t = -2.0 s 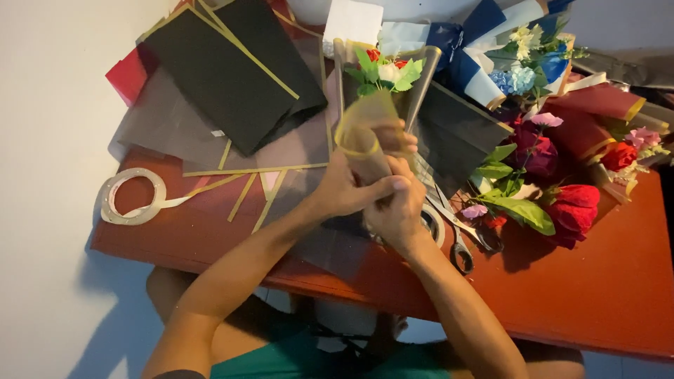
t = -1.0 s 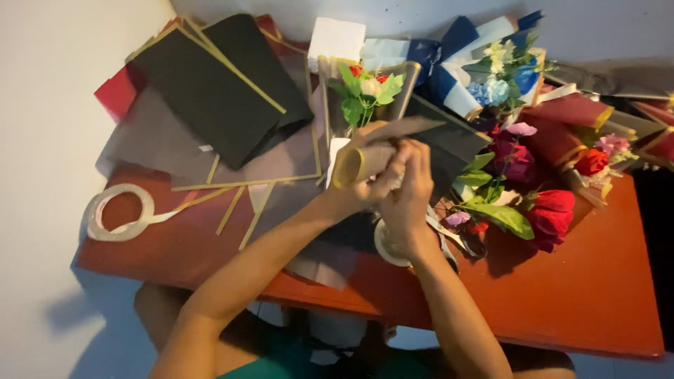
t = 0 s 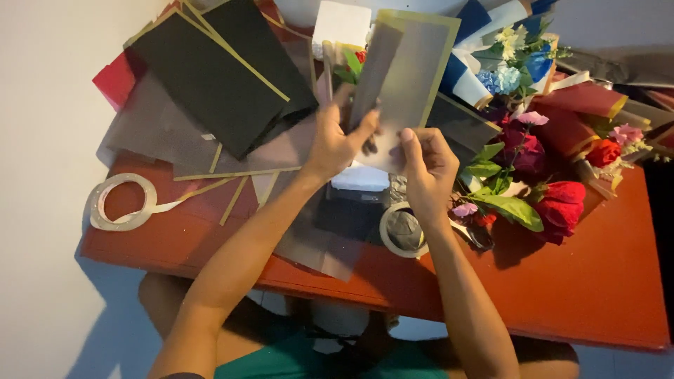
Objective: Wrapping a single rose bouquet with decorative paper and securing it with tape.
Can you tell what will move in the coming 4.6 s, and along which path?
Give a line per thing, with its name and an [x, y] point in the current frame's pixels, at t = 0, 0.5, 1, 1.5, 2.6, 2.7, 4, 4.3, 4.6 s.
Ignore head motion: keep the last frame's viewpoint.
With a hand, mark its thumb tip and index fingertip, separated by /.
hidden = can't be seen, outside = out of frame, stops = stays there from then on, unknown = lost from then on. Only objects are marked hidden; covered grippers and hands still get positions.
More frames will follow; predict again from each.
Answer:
folded translucent gold-edged sheet: [402, 84] [377, 94] [324, 125] [314, 115] [287, 136] [287, 136] [148, 76] [241, 83] [294, 92]
small translucent gold-edged sheet: [321, 240] [321, 240] [321, 240] [321, 240] [321, 240] [321, 240] [289, 163] [346, 116] [334, 108]
stack of black and gray wrapping sheets: [216, 92] [216, 92] [216, 92] [216, 92] [216, 92] [216, 92] [211, 85] [203, 98] [203, 98]
left hand: [378, 110]/[377, 105] [360, 96]/[351, 75] [311, 112]/[291, 94] [317, 126]/[304, 103] [206, 79]/[189, 79] [200, 88]/[171, 88] [172, 102]/[161, 90] [226, 139]/[223, 118] [293, 155]/[309, 118]
right hand: [405, 132]/[397, 141] [379, 148]/[380, 160] [379, 144]/[380, 145] [377, 145]/[380, 155] [363, 153]/[370, 162] [356, 159]/[365, 169] [323, 192]/[314, 184] [389, 153]/[383, 130] [323, 185]/[318, 154]

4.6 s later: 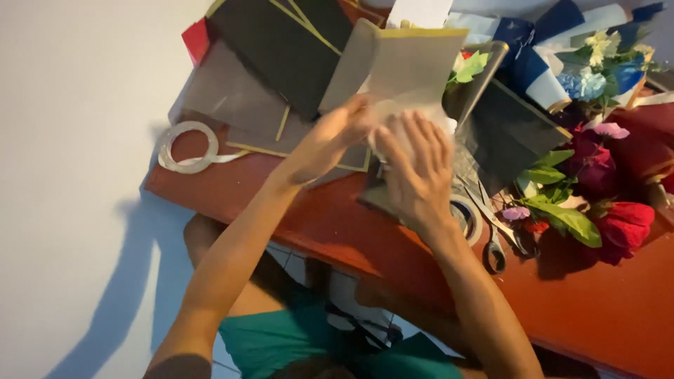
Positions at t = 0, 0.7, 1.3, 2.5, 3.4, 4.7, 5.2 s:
small translucent gold-edged sheet: [413, 84] [447, 132] [421, 139] [428, 137] [435, 143] [426, 142] [440, 155]
left hand: [369, 122]/[384, 92] [430, 107]/[432, 109] [432, 96]/[438, 85] [433, 85]/[436, 109] [416, 101]/[432, 101] [420, 112]/[426, 114] [400, 101]/[386, 104]
right hand: [383, 160]/[386, 129] [496, 114]/[498, 103] [477, 120]/[465, 116] [474, 114]/[480, 101] [475, 126]/[470, 121] [471, 136]/[463, 130] [486, 140]/[478, 136]

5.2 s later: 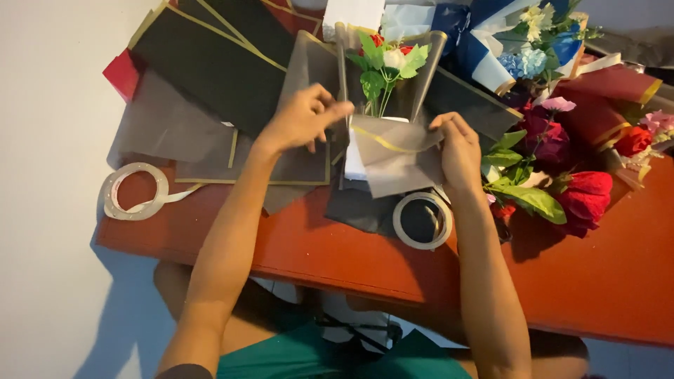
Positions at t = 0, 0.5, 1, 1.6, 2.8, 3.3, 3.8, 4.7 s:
rose bouquet with white foam base: [383, 95] [392, 68] [409, 56] [417, 59] [418, 66] [420, 64] [298, 30] [332, 46]
small translucent gold-edged sheet: [398, 155] [401, 157] [405, 157] [406, 152] [387, 155] [387, 155] [466, 107] [432, 131]
left hand: [348, 107]/[335, 110] [373, 126]/[349, 84] [378, 125]/[356, 65] [382, 129]/[354, 71] [378, 138]/[368, 97] [374, 141]/[365, 97] [306, 56]/[279, 25] [327, 76]/[316, 43]
right hand: [443, 131]/[433, 128] [438, 126]/[431, 124] [446, 120]/[439, 122] [448, 120]/[444, 121] [440, 122]/[436, 123] [437, 121]/[433, 121] [494, 114]/[498, 115] [475, 108]/[462, 109]

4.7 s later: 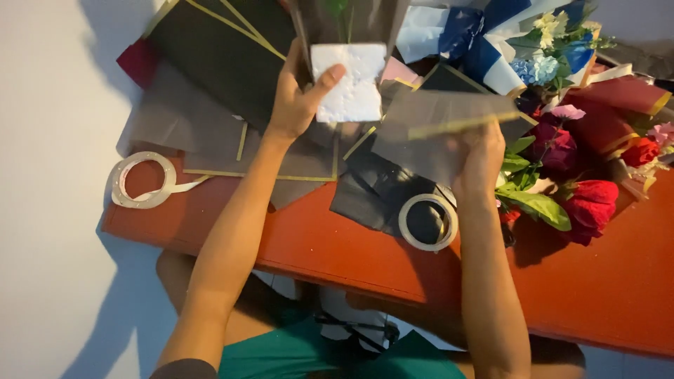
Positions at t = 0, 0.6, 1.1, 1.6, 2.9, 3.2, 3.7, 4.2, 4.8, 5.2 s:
rose bouquet with white foam base: [345, 42] [411, 40] [408, 45] [414, 49] [438, 63] [446, 71] [470, 65] [458, 81] [466, 74] [467, 76]
small translucent gold-edged sheet: [440, 132] [406, 126] [389, 122] [390, 124] [405, 144] [406, 149] [429, 135] [413, 143] [419, 133] [418, 139]
left hand: [340, 72]/[330, 39] [367, 106]/[343, 95] [373, 99]/[365, 58] [377, 118]/[369, 72] [359, 86]/[396, 94] [364, 93]/[387, 103] [405, 145]/[388, 82] [364, 117]/[385, 83] [376, 109]/[384, 87] [375, 105]/[399, 106]
right hand: [484, 109]/[471, 111] [432, 116]/[448, 104] [412, 126]/[425, 133] [417, 134]/[427, 137] [457, 138]/[452, 102] [452, 139]/[455, 104] [472, 124]/[465, 92] [463, 140]/[456, 112] [436, 129]/[483, 106] [444, 129]/[488, 100]

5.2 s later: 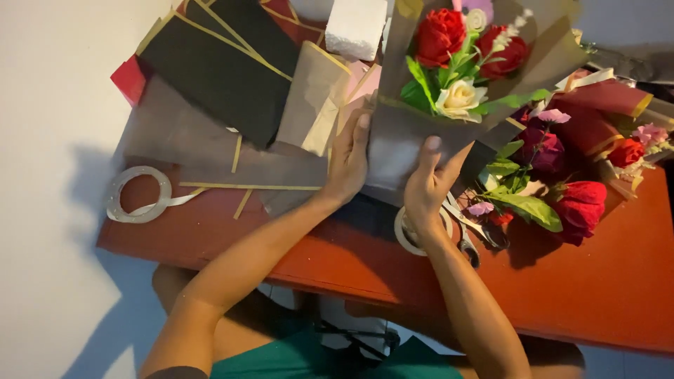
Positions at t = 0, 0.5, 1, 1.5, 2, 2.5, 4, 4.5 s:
rose bouquet with white foam base: [453, 86] [454, 86] [453, 91] [454, 96] [463, 86] [494, 85] [431, 85] [431, 85]
small translucent gold-edged sheet: [409, 147] [412, 145] [409, 146] [407, 150] [417, 142] [439, 118] [409, 107] [411, 123]
left hand: [365, 116]/[388, 116] [371, 109]/[390, 106] [361, 111]/[365, 131] [368, 108]/[376, 123] [356, 112]/[359, 100] [423, 162]/[384, 97] [365, 101]/[360, 91] [376, 123]/[378, 104]
right hand: [433, 138]/[474, 109] [422, 136]/[439, 115] [386, 149]/[422, 129] [375, 151]/[420, 125] [368, 138]/[432, 114] [413, 116]/[447, 104] [440, 124]/[483, 78] [425, 165]/[427, 123]

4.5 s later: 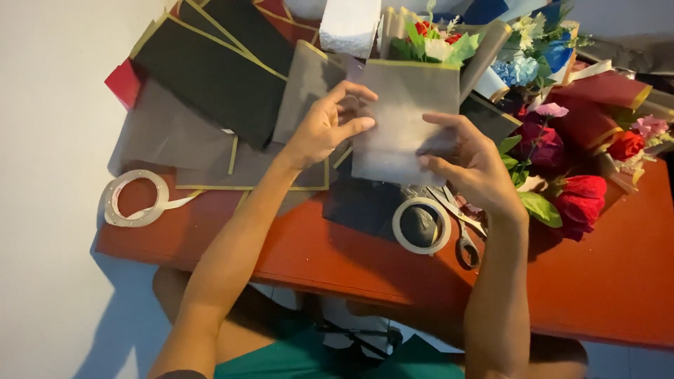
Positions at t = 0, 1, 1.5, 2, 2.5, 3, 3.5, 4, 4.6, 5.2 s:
small translucent gold-edged sheet: [406, 121] [385, 185] [396, 163] [397, 152] [392, 143] [393, 191] [395, 198] [403, 193] [405, 180] [393, 164]
left hand: [371, 122]/[374, 103] [379, 152]/[404, 138] [363, 143]/[373, 120] [351, 112]/[354, 103] [347, 108]/[349, 103] [398, 152]/[402, 155] [398, 156]/[397, 172] [398, 160]/[397, 177] [364, 166]/[360, 187] [339, 154]/[338, 176]
right hand: [421, 163]/[423, 121] [412, 164]/[412, 115] [445, 136]/[445, 113] [461, 128]/[462, 114] [460, 125]/[462, 111] [418, 141]/[417, 132] [428, 129]/[426, 129] [440, 123]/[439, 130] [460, 110]/[451, 116] [461, 119]/[457, 121]

